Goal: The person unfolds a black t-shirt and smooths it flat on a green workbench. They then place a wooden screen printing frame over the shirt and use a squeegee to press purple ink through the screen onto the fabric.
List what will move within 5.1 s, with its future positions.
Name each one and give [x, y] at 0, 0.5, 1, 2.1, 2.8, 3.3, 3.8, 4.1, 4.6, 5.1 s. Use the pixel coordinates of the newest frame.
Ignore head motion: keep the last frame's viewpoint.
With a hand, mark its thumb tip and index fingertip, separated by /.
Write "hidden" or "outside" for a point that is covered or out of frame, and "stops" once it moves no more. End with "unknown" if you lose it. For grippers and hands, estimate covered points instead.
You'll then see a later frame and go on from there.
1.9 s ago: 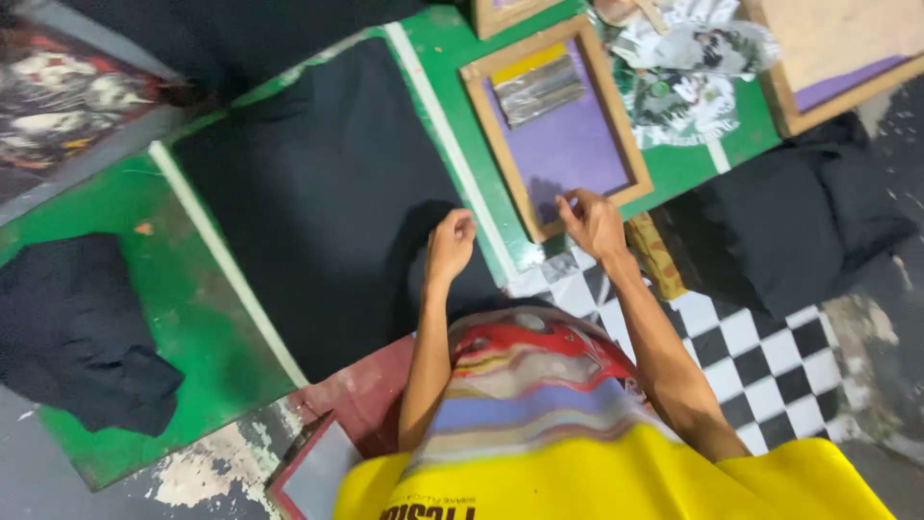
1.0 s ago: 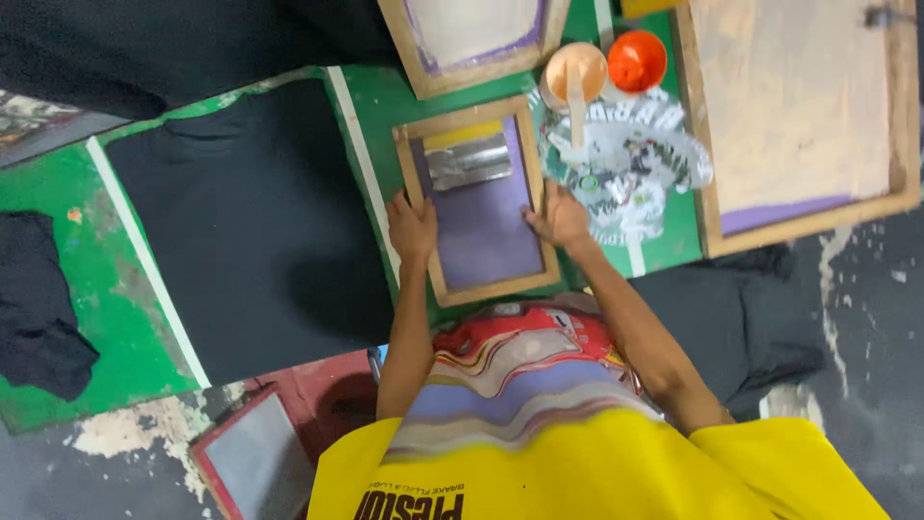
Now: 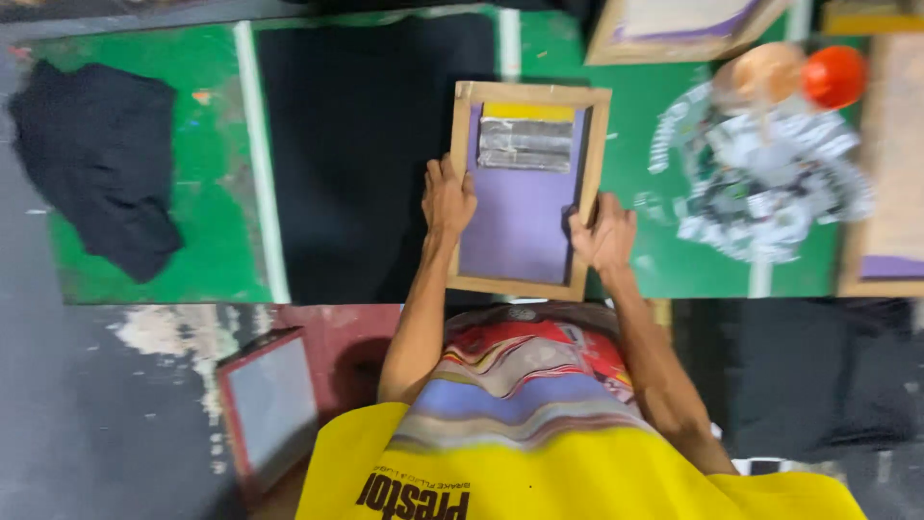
small wooden screen printing frame with purple mesh: [525, 191] [379, 183] [381, 188] [375, 185] [369, 181] [359, 164] [363, 165] [364, 166] [369, 170] [361, 168]
metal squeegee with yellow blade: [525, 137] [386, 138] [386, 143] [377, 146] [377, 146] [379, 134] [366, 135] [363, 126] [371, 123] [371, 140]
left hand: [466, 176]/[446, 156] [344, 187]/[323, 168] [342, 190]/[321, 172] [341, 192]/[319, 174] [339, 197]/[315, 180] [374, 178]/[384, 132] [366, 149]/[370, 120] [364, 143]/[366, 111] [366, 135]/[379, 114] [373, 153]/[378, 127]
right hand: [571, 213]/[593, 203] [436, 203]/[459, 190] [437, 201]/[458, 189] [433, 199]/[456, 188] [435, 198]/[455, 188] [432, 188]/[449, 164] [431, 188]/[449, 173] [431, 191]/[451, 177] [436, 198]/[443, 173] [433, 196]/[438, 169]

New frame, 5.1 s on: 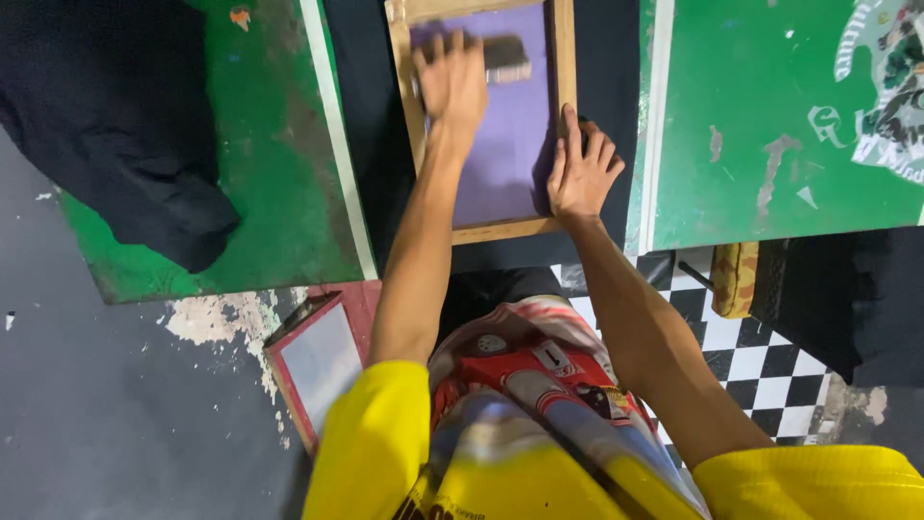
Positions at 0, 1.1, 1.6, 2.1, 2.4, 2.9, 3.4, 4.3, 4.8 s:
metal squeegee with yellow blade: [472, 64] [477, 63] [492, 205] [477, 45] [493, 173] [487, 129] [494, 139] [485, 59] [497, 209]
left hand: [470, 81]/[478, 43] [471, 74]/[476, 46] [493, 221]/[493, 193] [464, 70]/[477, 24] [489, 168]/[491, 148] [495, 154]/[495, 108] [487, 133]/[493, 115] [481, 66]/[484, 40] [497, 215]/[496, 184]

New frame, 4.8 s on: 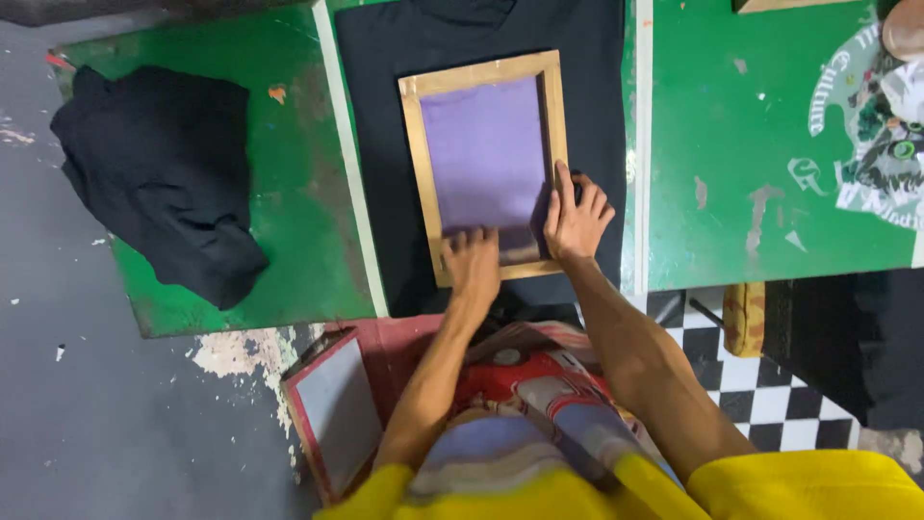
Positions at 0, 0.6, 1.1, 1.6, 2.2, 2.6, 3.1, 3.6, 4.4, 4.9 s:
small wooden screen printing frame with purple mesh: [489, 169] [488, 177] [485, 173] [487, 160] [491, 168] [496, 184] [496, 200] [495, 193] [486, 174] [474, 156]
metal squeegee with yellow blade: [491, 248] [481, 126] [479, 120] [479, 120] [479, 120] [484, 132] [482, 143] [482, 140] [479, 124] [468, 107]
left hand: [493, 254]/[490, 227] [479, 157]/[486, 108] [476, 234]/[463, 182] [461, 267]/[450, 246] [452, 276]/[451, 261] [447, 293]/[450, 278] [440, 323]/[438, 293] [451, 313]/[446, 276] [470, 177]/[481, 126] [478, 146]/[473, 83]
right hand: [554, 193]/[559, 163] [554, 202]/[558, 173] [550, 196]/[557, 166] [534, 269]/[543, 233] [545, 268]/[547, 249] [553, 283]/[555, 257] [559, 289]/[563, 259] [556, 292]/[561, 269] [559, 190]/[564, 200] [531, 174]/[537, 146]

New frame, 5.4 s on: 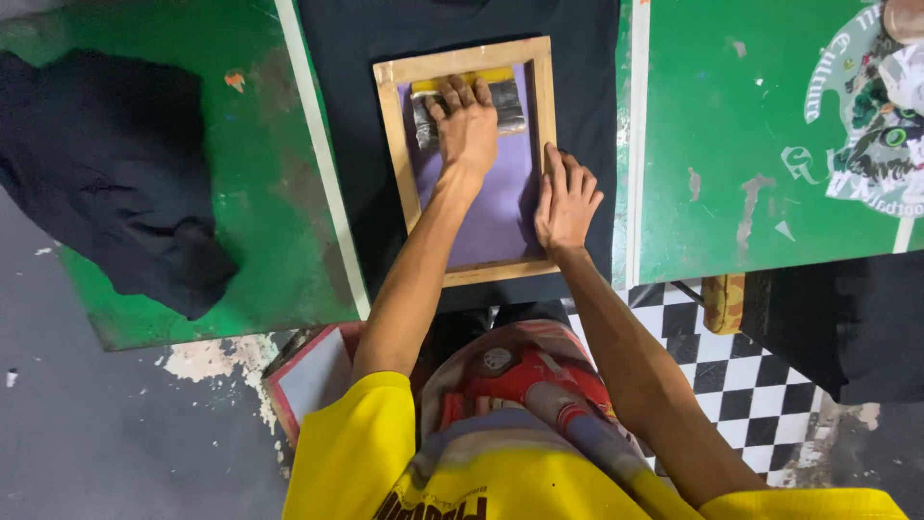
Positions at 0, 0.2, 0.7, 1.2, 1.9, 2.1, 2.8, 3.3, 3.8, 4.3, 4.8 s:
metal squeegee with yellow blade: [468, 107] [470, 106] [472, 125] [484, 245] [471, 109] [472, 99] [486, 236] [474, 128] [484, 257] [471, 109] [481, 266]
left hand: [474, 130]/[477, 77] [477, 128]/[478, 78] [480, 128]/[479, 103] [493, 242]/[495, 223] [472, 130]/[479, 88] [470, 112]/[476, 77] [505, 233]/[493, 212] [478, 130]/[480, 104] [495, 255]/[488, 236] [483, 118]/[478, 83] [491, 263]/[489, 243]

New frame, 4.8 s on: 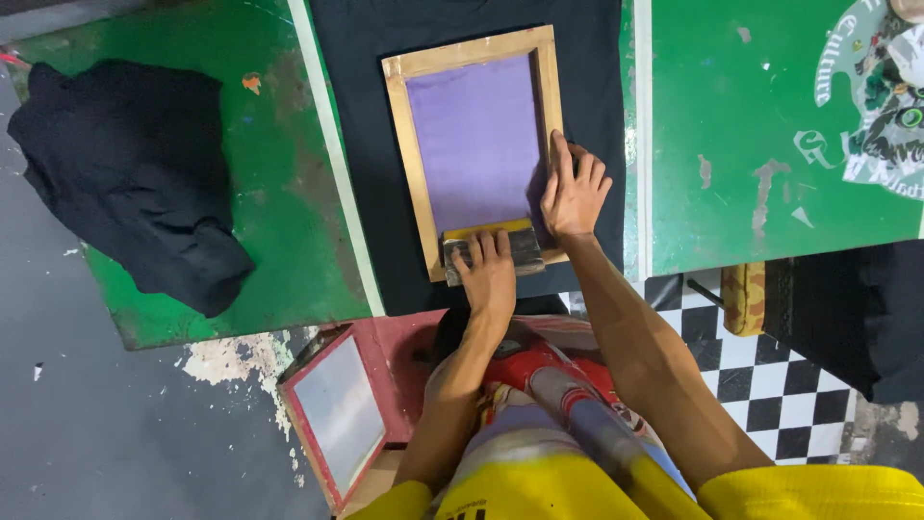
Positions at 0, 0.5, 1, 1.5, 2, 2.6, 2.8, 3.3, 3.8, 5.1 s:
metal squeegee with yellow blade: [491, 251] [476, 111] [496, 240] [485, 163] [479, 115] [468, 109] stops
left hand: [500, 251]/[499, 230] [482, 115]/[484, 91] [499, 223]/[500, 212] [487, 171]/[490, 139] [488, 144]/[486, 90] [478, 258]/[452, 222] [466, 261]/[439, 231] [445, 265]/[418, 249] [442, 274]/[421, 259] [433, 281]/[416, 262]
right hand: [555, 172]/[557, 134] [557, 171]/[560, 134] [557, 172]/[560, 134] [557, 173]/[560, 136] [558, 183]/[560, 147] [550, 187]/[555, 152] [545, 216]/[548, 180] [526, 277]/[533, 229] [537, 263]/[539, 237] [545, 283]/[549, 255]

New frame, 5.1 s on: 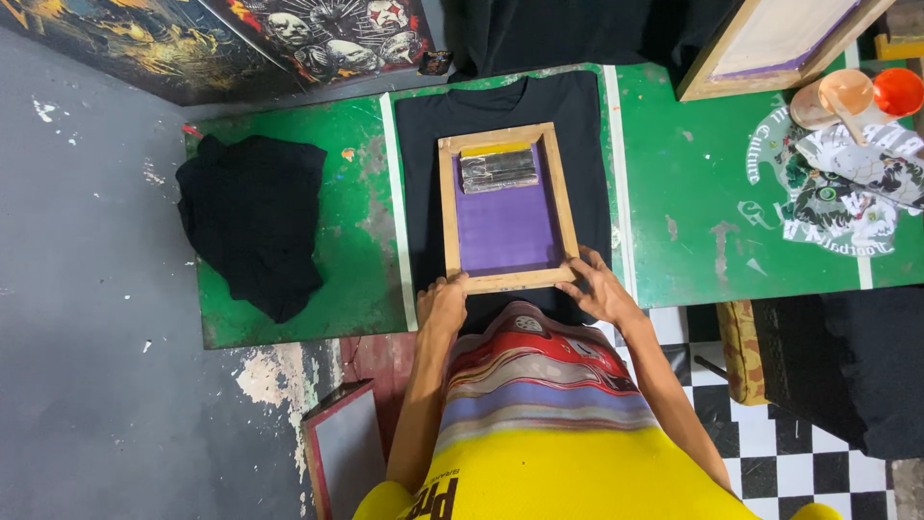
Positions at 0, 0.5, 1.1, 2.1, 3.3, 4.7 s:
metal squeegee with yellow blade: [498, 168] [500, 172] [494, 179] [493, 177] [508, 263] [503, 194]
left hand: [469, 296]/[456, 284] [471, 302]/[461, 293] [471, 266]/[473, 247] [496, 195]/[502, 163] [510, 271]/[516, 254] [502, 207]/[513, 181]
right hand: [559, 287]/[562, 266] [555, 297]/[555, 277] [567, 244]/[572, 255] [552, 222]/[551, 203] [556, 218]/[554, 194] [555, 218]/[553, 195]

